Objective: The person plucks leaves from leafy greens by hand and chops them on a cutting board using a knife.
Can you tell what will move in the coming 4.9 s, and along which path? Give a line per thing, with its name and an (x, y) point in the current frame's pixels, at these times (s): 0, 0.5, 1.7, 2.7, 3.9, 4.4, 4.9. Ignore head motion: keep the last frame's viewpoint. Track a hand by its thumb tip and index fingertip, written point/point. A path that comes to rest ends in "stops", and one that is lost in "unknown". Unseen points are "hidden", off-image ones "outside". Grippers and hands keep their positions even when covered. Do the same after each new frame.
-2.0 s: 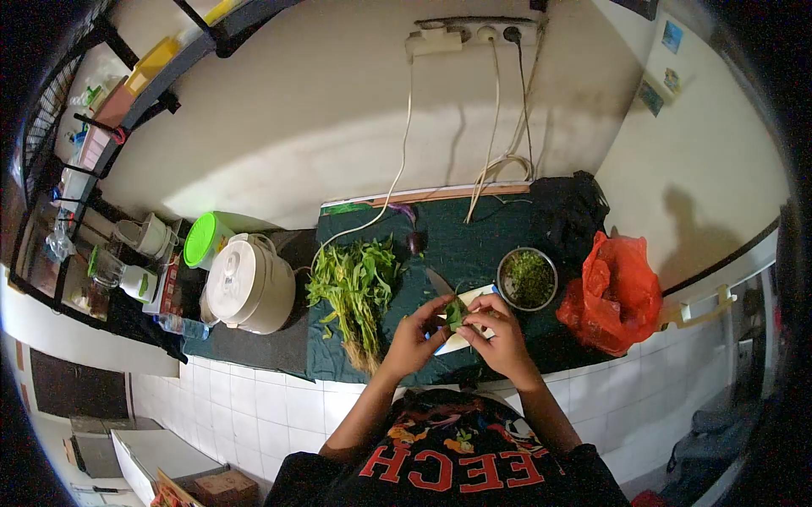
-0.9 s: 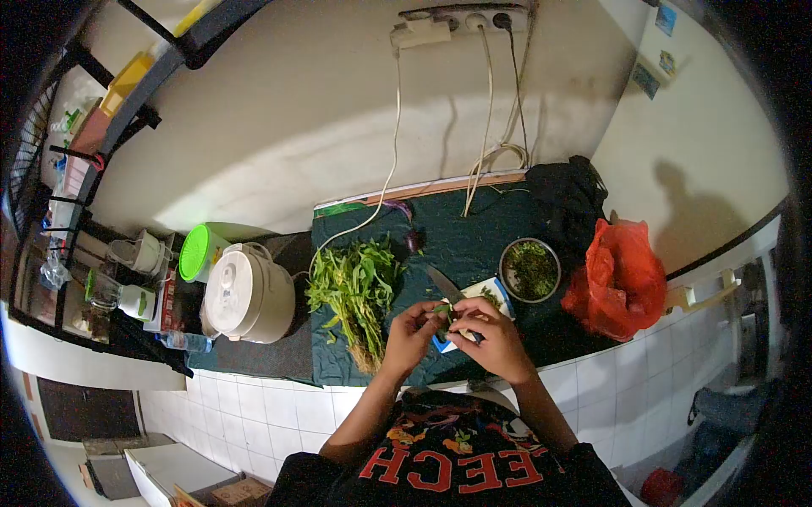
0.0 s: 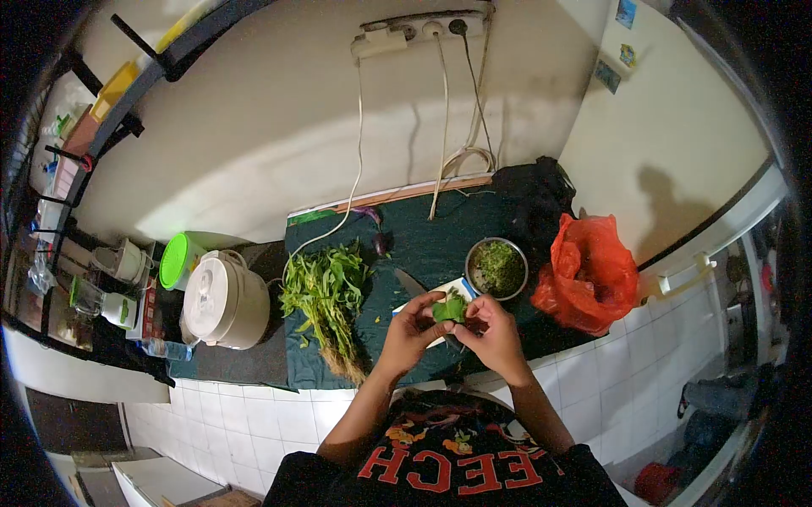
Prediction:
small bundle of green leaves: (449, 309) (436, 306) (437, 326) (450, 352) (445, 319) (439, 328) (428, 338)
left hand: (451, 327)/(443, 296) (437, 314)/(425, 290) (439, 329)/(439, 320) (438, 347)/(444, 343) (429, 319)/(433, 312) (423, 329)/(423, 316) (413, 352)/(416, 340)
right hand: (456, 330)/(470, 314) (450, 316)/(450, 308) (454, 327)/(452, 321) (467, 344)/(462, 343) (459, 321)/(462, 320) (457, 328)/(458, 323) (444, 339)/(441, 331)

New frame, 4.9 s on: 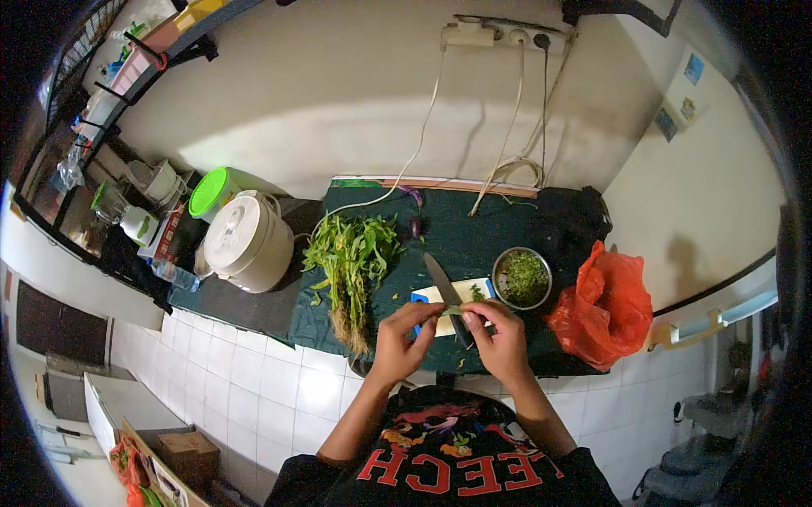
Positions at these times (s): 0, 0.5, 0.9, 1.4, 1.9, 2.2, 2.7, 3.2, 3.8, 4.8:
black-handled kitchen knife: (449, 297) (449, 297) (449, 297) (449, 297) (449, 297) (453, 295) (484, 317) (484, 311) (481, 303) (477, 307)
small bundle of green leaves: (453, 311) (434, 312) (446, 307) (459, 320) (437, 323) (445, 317) (456, 307) (467, 305) stops
left hand: (435, 320)/(441, 309) (421, 322)/(421, 308) (434, 313)/(437, 301) (460, 325)/(463, 307) (436, 327)/(435, 322) (426, 325)/(427, 319) (455, 312)/(455, 307) (463, 308)/(461, 304) stops
right hand: (468, 315)/(467, 307) (449, 319)/(447, 305) (458, 312)/(459, 303) (469, 319)/(473, 314) (460, 322)/(473, 314) (456, 321)/(464, 309) (489, 347)/(497, 351) (482, 340)/(490, 344) (475, 331)/(486, 327) (474, 330)/(480, 333)

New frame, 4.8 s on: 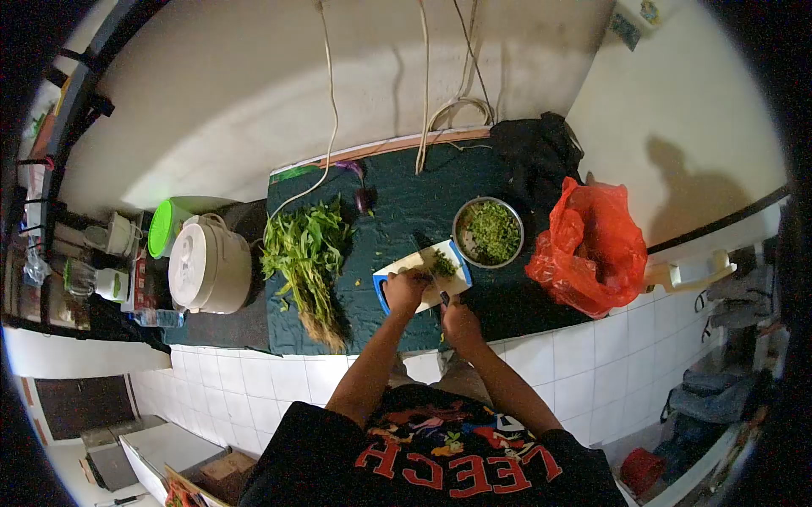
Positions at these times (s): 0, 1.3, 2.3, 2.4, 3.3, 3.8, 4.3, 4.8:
black-handled kitchen knife: (438, 283) (431, 289) (429, 292) (425, 285) (427, 287) (424, 289) (423, 282) (421, 279)
left hand: (428, 283)/(422, 276) (419, 284)/(418, 280) (413, 289)/(414, 283) (413, 290)/(415, 283) (415, 279)/(411, 279) stops

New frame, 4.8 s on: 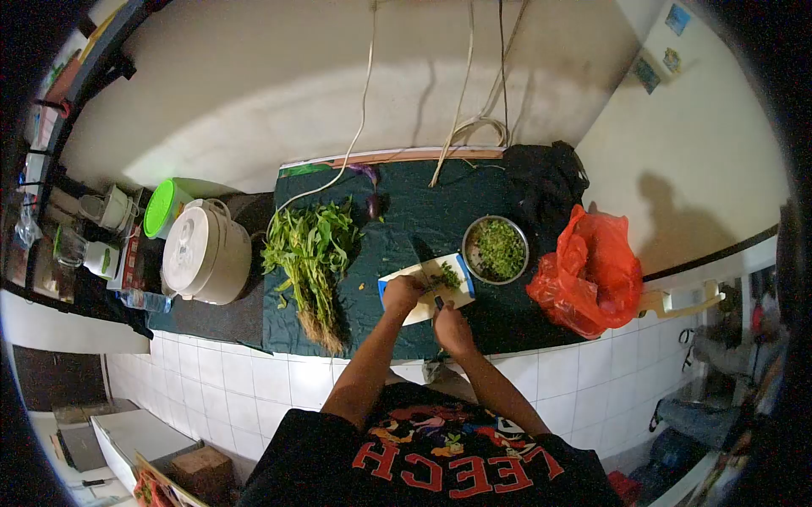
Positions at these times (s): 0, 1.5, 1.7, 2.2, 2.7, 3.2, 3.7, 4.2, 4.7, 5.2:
black-handled kitchen knife: (433, 288) (429, 296) (425, 285) (424, 287) (425, 298) (423, 293) (419, 289) (417, 289) (417, 295) (419, 300)
small bundle of green leaves: (425, 285) (419, 291) (420, 291) (420, 290) (418, 291) (419, 295) (414, 298) (412, 298) stops
left hand: (422, 291)/(417, 286) (417, 295)/(414, 295) (416, 295)/(414, 293) (415, 293)/(412, 291) (415, 295)/(409, 293) (414, 301)/(413, 298) (407, 308)/(412, 299) (402, 311)/(413, 299) stops
right hand: (437, 312)/(449, 312) (435, 319)/(445, 320) (431, 310)/(441, 311) (429, 310)/(441, 311) (429, 320)/(439, 320) (428, 314)/(439, 315) (425, 312)/(436, 312) (424, 311)/(436, 311) (423, 317)/(435, 318) (425, 323)/(437, 326)

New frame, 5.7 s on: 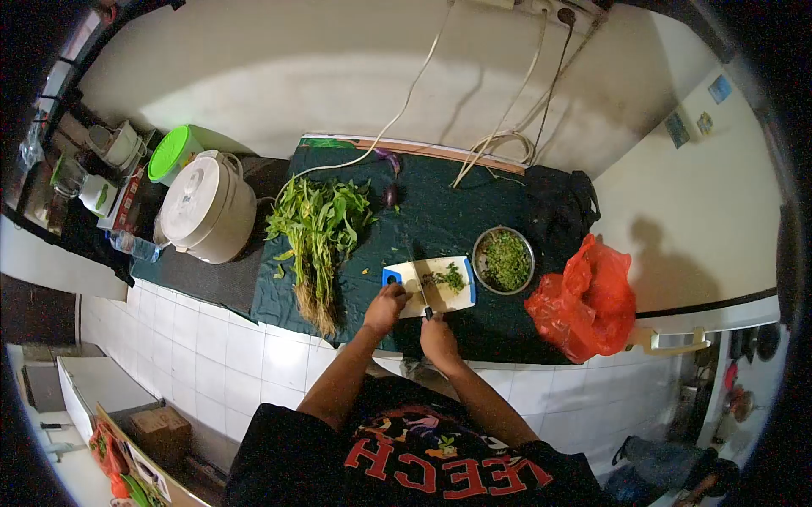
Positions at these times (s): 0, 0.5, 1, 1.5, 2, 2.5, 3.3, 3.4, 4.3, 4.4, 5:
black-handled kitchen knife: (422, 295) (420, 291) (419, 292) (415, 289) (412, 285) (410, 283) (412, 286) (411, 280) (410, 283) (409, 291) (408, 293)
left hand: (403, 305)/(410, 295) (396, 305)/(407, 294) (399, 299)/(402, 287) (398, 298)/(396, 282) (397, 298)/(394, 281) (397, 298)/(395, 287) (394, 304)/(401, 283) (396, 304)/(402, 285) (397, 300)/(396, 290) stops
right hand: (424, 318)/(435, 320) (422, 314)/(435, 318) (421, 317)/(431, 323) (414, 315)/(426, 321) (414, 310)/(422, 320) (410, 310)/(422, 316) (410, 311)/(420, 320) (409, 307)/(418, 317) (410, 309)/(422, 316) (407, 318)/(420, 322) (408, 317)/(419, 323)

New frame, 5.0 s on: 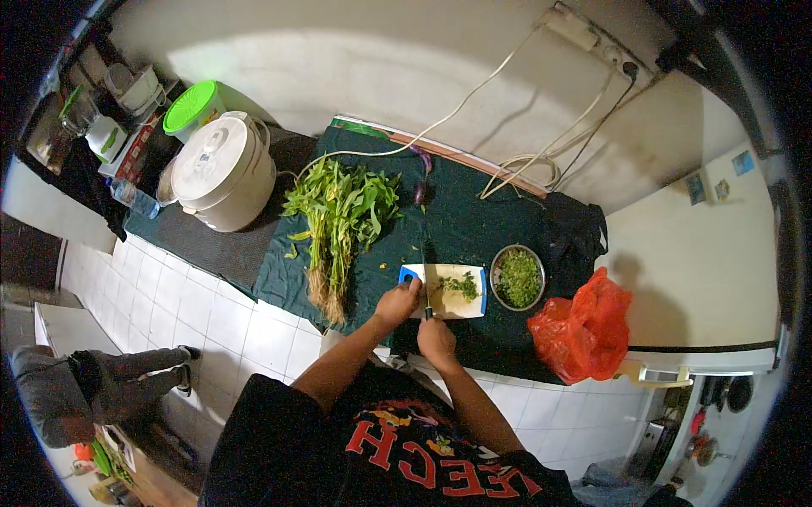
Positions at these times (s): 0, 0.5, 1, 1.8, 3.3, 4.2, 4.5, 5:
black-handled kitchen knife: (426, 295) (426, 289) (425, 292) (486, 313) (525, 296) (551, 300) (540, 304) (490, 327)
white cutting board with blue handle: (443, 290) (443, 290) (443, 290) (443, 290) (486, 274) (486, 280) (492, 285) (410, 297)
small pile of chopped greens: (462, 286) (462, 286) (462, 286) (462, 286) (514, 269) hidden hidden hidden
left hand: (416, 296)/(414, 287) (416, 296)/(413, 286) (416, 296)/(411, 286) (446, 295)/(444, 283) (471, 287)/(473, 276) (471, 300)/(473, 278) (478, 304)/(478, 289) (384, 302)/(386, 295)
right hand: (424, 319)/(432, 326) (422, 313)/(432, 320) (418, 318)/(428, 325) (478, 337)/(488, 338) (521, 320)/(520, 327) (542, 330)/(548, 329) (537, 331)/(540, 334) (499, 361)/(505, 356)

